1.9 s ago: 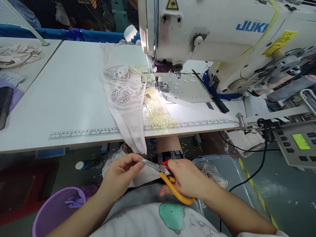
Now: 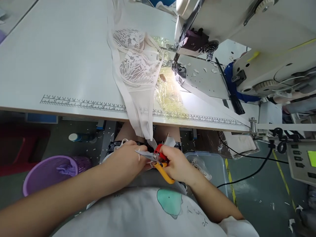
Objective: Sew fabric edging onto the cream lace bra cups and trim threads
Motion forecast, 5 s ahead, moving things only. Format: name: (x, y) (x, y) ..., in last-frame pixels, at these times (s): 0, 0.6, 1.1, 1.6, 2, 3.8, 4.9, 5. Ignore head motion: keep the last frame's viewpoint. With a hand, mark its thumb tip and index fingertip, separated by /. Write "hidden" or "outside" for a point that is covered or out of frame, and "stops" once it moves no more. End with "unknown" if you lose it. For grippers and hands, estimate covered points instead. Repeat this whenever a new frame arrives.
scissors with red and orange handles: (157, 159) (177, 166) (194, 152) (198, 149) (198, 143) (171, 173) (153, 163) (153, 164)
cream lace bra: (143, 158) (140, 167) (156, 177) (163, 170) (165, 163) (132, 181) (121, 163) (121, 163)
left hand: (147, 158)/(142, 164) (124, 150)/(123, 159) (161, 149)/(169, 127) (176, 156)/(175, 147) (171, 147)/(164, 158) (114, 174)/(99, 192) (106, 151)/(113, 160) (108, 149)/(113, 160)
right hand: (154, 167)/(160, 163) (162, 172)/(171, 168) (173, 161)/(182, 157) (174, 153)/(185, 151) (176, 149)/(186, 146) (150, 181)/(158, 183) (141, 169)/(147, 163) (142, 169)/(148, 164)

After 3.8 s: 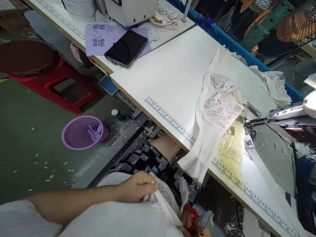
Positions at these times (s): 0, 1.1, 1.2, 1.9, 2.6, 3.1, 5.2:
scissors with red and orange handles: (197, 223) (194, 203) (193, 204) (206, 213) (267, 234) outside outside
cream lace bra: (162, 200) (171, 181) (171, 181) (181, 192) (225, 234) (222, 236) (210, 215)
left hand: (162, 187)/(142, 191) (170, 163)/(167, 174) (171, 163)/(168, 174) (190, 176)/(186, 178) (228, 210)/(253, 207) (238, 216)/(226, 221) (229, 199)/(212, 192)
right hand: (171, 212)/(175, 219) (182, 200)/(188, 199) (181, 200)/(187, 199) (191, 212)/(192, 207) (238, 218)/(240, 215) (255, 228)/outside outside/(231, 235)

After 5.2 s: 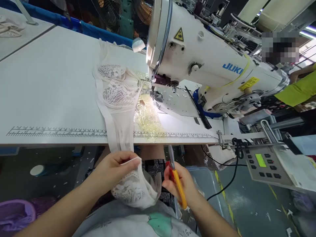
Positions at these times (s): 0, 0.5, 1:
scissors with red and orange handles: (174, 173) (148, 182) (118, 216)
cream lace bra: (134, 188) (112, 189) outside
right hand: (161, 184)/(169, 181) (139, 184)/(134, 173) (108, 214)/(118, 211)

